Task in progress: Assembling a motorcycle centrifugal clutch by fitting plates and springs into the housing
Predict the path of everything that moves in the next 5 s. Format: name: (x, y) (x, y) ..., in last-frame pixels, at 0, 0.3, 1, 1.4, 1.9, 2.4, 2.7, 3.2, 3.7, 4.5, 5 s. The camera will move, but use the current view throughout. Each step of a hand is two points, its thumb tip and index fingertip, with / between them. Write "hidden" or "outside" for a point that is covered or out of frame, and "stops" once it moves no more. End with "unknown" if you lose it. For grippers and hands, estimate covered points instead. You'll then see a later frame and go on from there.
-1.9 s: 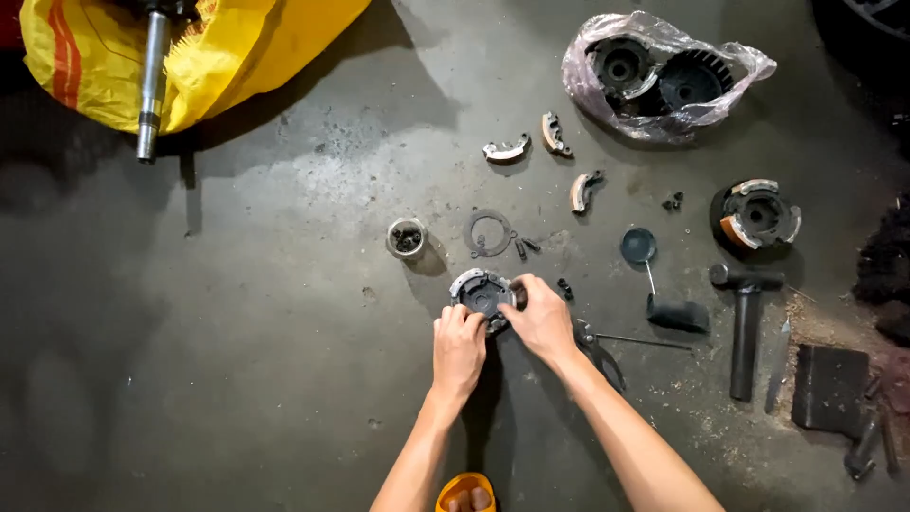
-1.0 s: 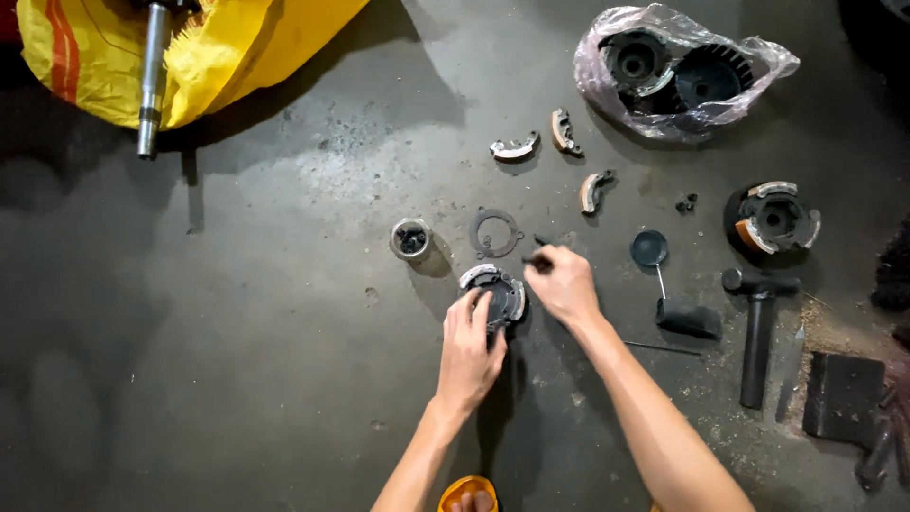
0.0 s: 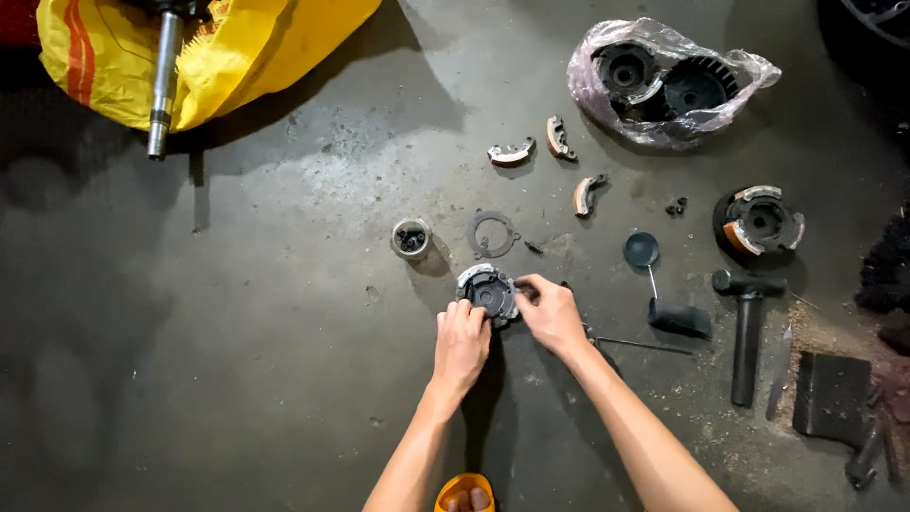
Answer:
centrifugal clutch assembly with silver shoes: (486, 296) (488, 296) (495, 305) (489, 290) (485, 297) (490, 296) (482, 302) (511, 330) (517, 338) (517, 345) (502, 348)
small black spring: (533, 247) (533, 247) (530, 258) (504, 325) hidden hidden hidden hidden hidden hidden hidden
thin metal spring hook: (643, 344) (643, 344) (643, 344) (643, 344) (643, 344) (643, 344) (603, 347) (531, 338) (538, 337) (513, 358) (530, 354)
left hand: (489, 322)/(485, 318) (488, 321)/(487, 316) (496, 348)/(487, 285) (502, 338)/(508, 335) (488, 317)/(483, 319) (478, 322)/(477, 303) (482, 353)/(466, 277) (509, 365)/(490, 296) (502, 347)/(491, 308) (501, 347)/(491, 321) (496, 344)/(486, 326)
right hand: (517, 299)/(515, 284) (503, 310)/(516, 277) (531, 267)/(540, 257) (514, 335)/(510, 334) (523, 300)/(520, 289) (537, 280)/(541, 277) (616, 354)/(617, 347) (551, 343)/(547, 335) (543, 336)/(547, 333) (520, 373)/(514, 371) (511, 339)/(512, 341)

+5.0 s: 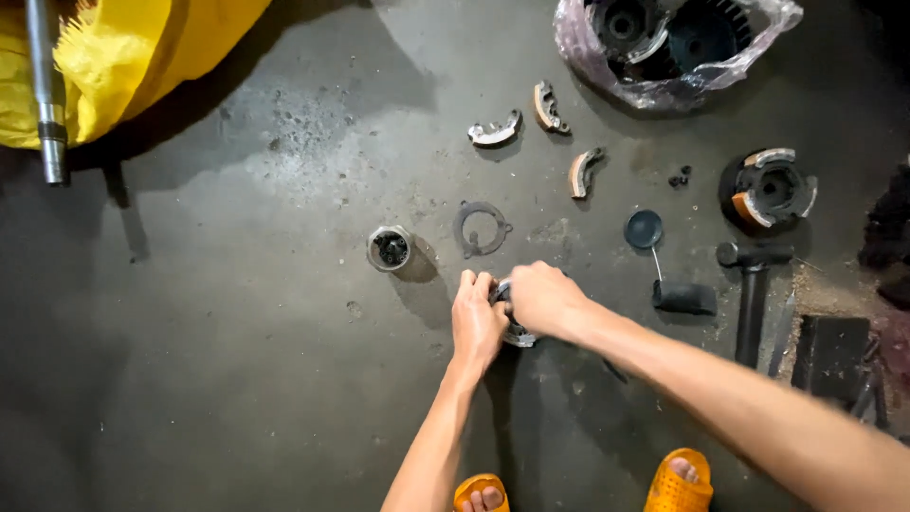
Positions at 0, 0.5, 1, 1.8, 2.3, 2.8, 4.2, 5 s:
centrifugal clutch assembly with silver shoes: (515, 313) (515, 317) (520, 298) (542, 310) (537, 314) (538, 322) (529, 340) (524, 295)
thin metal spring hook: (548, 318) (564, 312) (582, 305) (541, 321) hidden hidden hidden (547, 304)
left hand: (507, 309)/(496, 292) (504, 313)/(486, 303) (546, 322)/(506, 270) (527, 319)/(511, 288) (533, 315)/(514, 303) (535, 321)/(514, 306) (484, 296)/(498, 317) (533, 324)/(494, 295)
right hand: (524, 303)/(525, 304) (528, 280)/(534, 282) (590, 310)/(582, 306) (557, 327)/(552, 327) (556, 313)/(550, 315) (552, 310)/(551, 312) (516, 309)/(523, 313) (565, 304)/(563, 301)

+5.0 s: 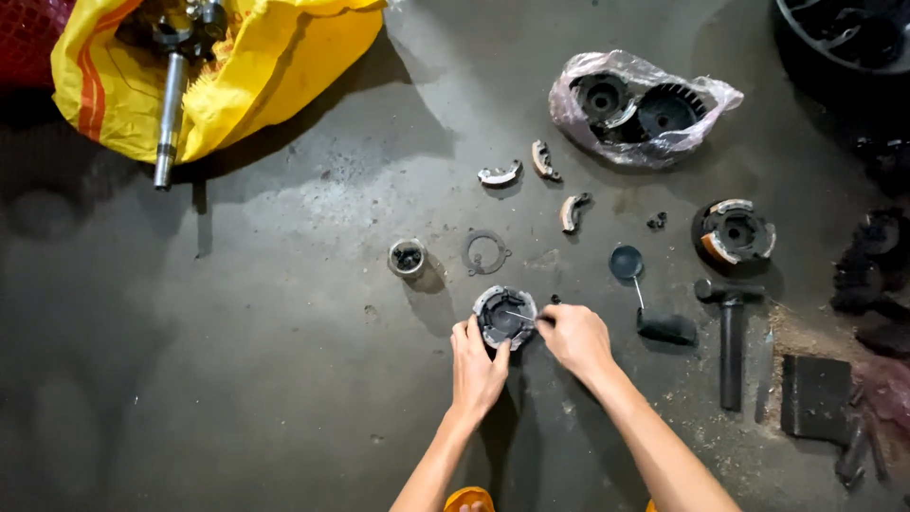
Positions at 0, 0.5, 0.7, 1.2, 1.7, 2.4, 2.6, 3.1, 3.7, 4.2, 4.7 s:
centrifugal clutch assembly with silver shoes: (505, 316) (513, 325) (510, 325) (512, 323) (509, 324) (501, 339) (505, 332) (510, 319) (502, 326) stops
thin metal spring hook: (526, 319) (523, 313) (507, 309) (497, 321) (472, 314) (557, 284) (583, 275) (620, 347) stops
dark-handled pliers: (580, 363) (580, 363) (580, 363) (580, 363) (580, 363) (580, 363) (580, 363) (594, 358) (572, 345) (547, 328) (557, 332)
left hand: (512, 345)/(477, 316) (503, 336)/(488, 307) (500, 335)/(488, 306) (500, 332)/(487, 304) (495, 329)/(481, 313) (486, 330)/(476, 322) (493, 329)/(477, 321) (515, 354)/(490, 293) (524, 352)/(485, 299) (522, 356)/(486, 302) (519, 359)/(484, 303)
right hand: (542, 326)/(540, 324) (529, 323)/(534, 327) (525, 324)/(526, 326) (520, 345)/(517, 341) (515, 335)/(509, 335) (488, 308)/(491, 313) (585, 293)/(584, 284) (587, 373)/(601, 362) (561, 338)/(557, 336) (550, 304)/(533, 311) (561, 308)/(547, 308)

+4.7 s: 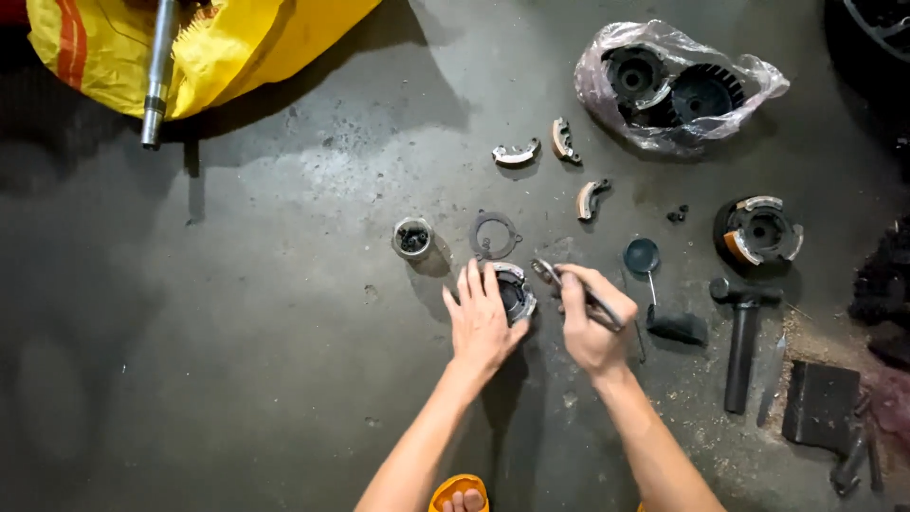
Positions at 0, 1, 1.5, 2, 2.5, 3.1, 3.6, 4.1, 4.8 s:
flat metal retaining ring plate: (493, 235) (493, 235) (493, 235) (493, 235) (469, 234) (507, 284) (496, 300) (498, 296) (512, 309)
dark-handled pliers: (576, 292) (560, 296) (590, 313) stops
left hand: (520, 325)/(488, 265) (510, 332)/(471, 278) (510, 330)/(467, 275) (475, 337)/(454, 288) (471, 340)/(454, 292) (447, 308)/(441, 285) (465, 297)/(461, 295) (462, 300)/(459, 300) (456, 287)/(459, 281)
right hand: (573, 273)/(557, 272) (548, 276)/(531, 274) (575, 329)/(595, 339) (499, 241)/(505, 234) (478, 240)/(478, 229) (528, 282)/(527, 277) (520, 298)/(519, 294) (514, 287)/(520, 284) (553, 301)/(557, 294)

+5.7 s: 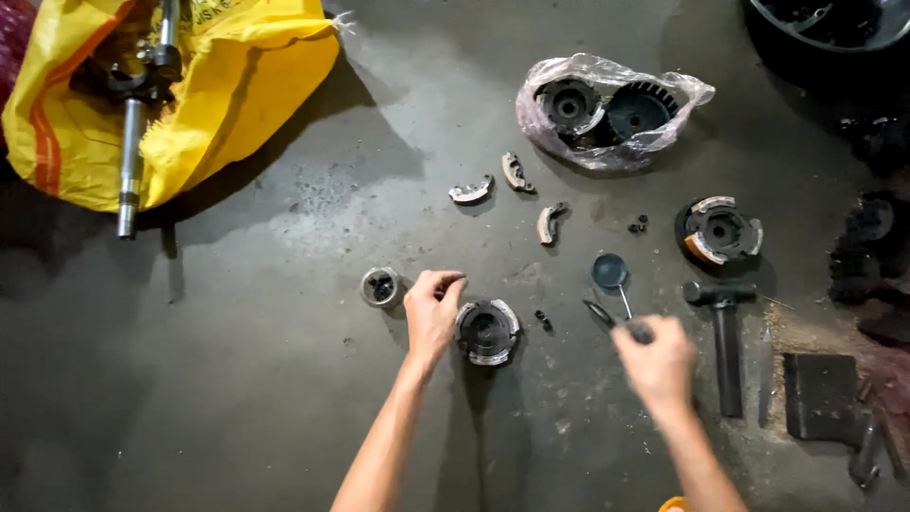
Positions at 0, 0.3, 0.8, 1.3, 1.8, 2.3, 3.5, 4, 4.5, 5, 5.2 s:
centrifugal clutch assembly with silver shoes: (486, 331) (486, 331) (486, 331) (468, 310) (467, 312) (480, 303) (495, 293) (493, 294) (485, 296) stops
flat metal retaining ring plate: (486, 331) (486, 331) (486, 331) (486, 331) (486, 331) (486, 331) (470, 295) (461, 295) stops
dark-handled pliers: (611, 321) (596, 249) (477, 303) (468, 306) (466, 306) (547, 308) (527, 330) (524, 332) (519, 334) stops
left hand: (464, 284)/(463, 279) (458, 295)/(456, 284) (454, 293)/(451, 288) (457, 299)/(455, 295) (458, 303)/(456, 300) (427, 312)/(430, 300) (431, 304)/(431, 293) (440, 304)/(437, 300) (451, 320)/(452, 310) (493, 313)/(493, 313) (494, 318)/(492, 319)
right hand: (618, 335)/(629, 332) (583, 252)/(581, 263) (483, 313)/(487, 334) (470, 313)/(488, 346) (475, 317)/(489, 351) (548, 323)/(552, 340) (524, 343)/(537, 363) (522, 342)/(536, 362) (516, 344)/(529, 367) stops

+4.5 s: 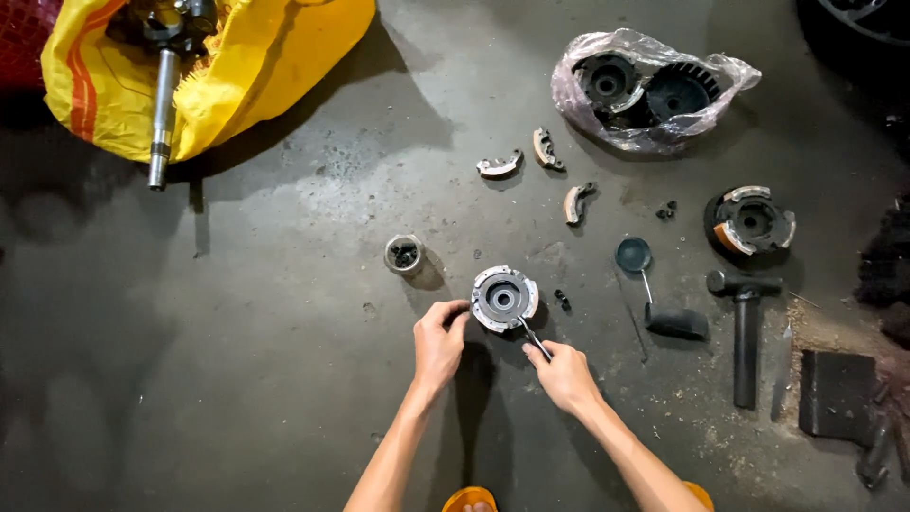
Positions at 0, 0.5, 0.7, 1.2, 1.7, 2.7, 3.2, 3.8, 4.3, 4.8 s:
centrifugal clutch assembly with silver shoes: (503, 297) (506, 303) (505, 303) (508, 304) (511, 305) (513, 309) (514, 313) (510, 309) (508, 313) (522, 334)
flat metal retaining ring plate: (503, 297) (506, 303) (505, 303) (507, 304) (510, 304) (511, 309) (513, 312) (510, 309) (508, 313) (522, 335)
dark-handled pliers: (536, 341) (534, 344) (535, 346) (537, 346) (558, 359) (560, 342) (559, 347) (558, 348) stops
left hand: (468, 318)/(470, 307) (511, 316)/(511, 316) (511, 321)/(509, 322) (516, 339)/(515, 331) (511, 339)/(510, 329) (508, 342)/(518, 334) (509, 346)/(520, 338) (507, 343)/(515, 336) (506, 345)/(512, 340) (490, 341)/(492, 332)
right hand: (530, 351)/(540, 375) (531, 356)/(538, 378) (530, 358)/(539, 380) (532, 360)/(544, 382) (549, 356)/(555, 371) (543, 332)/(562, 330) (542, 335)/(559, 334) (540, 338)/(557, 337) (530, 341)/(546, 345) (558, 365)/(557, 357)

